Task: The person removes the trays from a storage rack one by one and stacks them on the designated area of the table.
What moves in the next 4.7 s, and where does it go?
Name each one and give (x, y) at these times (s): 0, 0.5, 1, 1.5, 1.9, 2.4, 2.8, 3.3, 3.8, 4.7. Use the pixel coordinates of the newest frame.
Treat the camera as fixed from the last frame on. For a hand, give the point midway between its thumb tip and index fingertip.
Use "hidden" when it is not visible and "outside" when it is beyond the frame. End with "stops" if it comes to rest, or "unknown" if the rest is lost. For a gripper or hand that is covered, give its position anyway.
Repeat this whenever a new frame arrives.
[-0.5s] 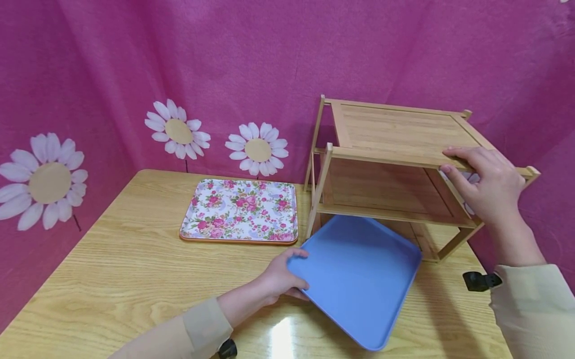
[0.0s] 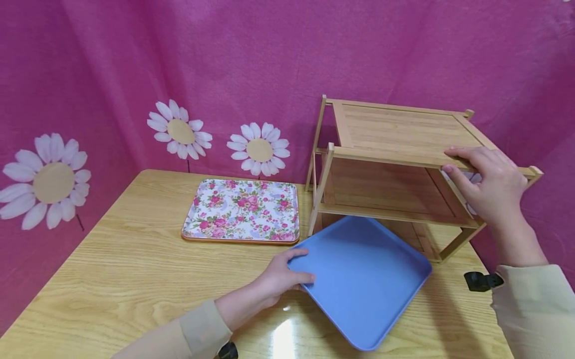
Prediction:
blue plastic tray: (359, 276) (359, 277) (353, 283) (342, 288) (327, 285) (302, 283) (278, 281) (239, 271) (223, 245) (235, 219)
left hand: (314, 260) (313, 261) (303, 262) (285, 254) (271, 241) (260, 238) (240, 235) (206, 227) (186, 213) (202, 197)

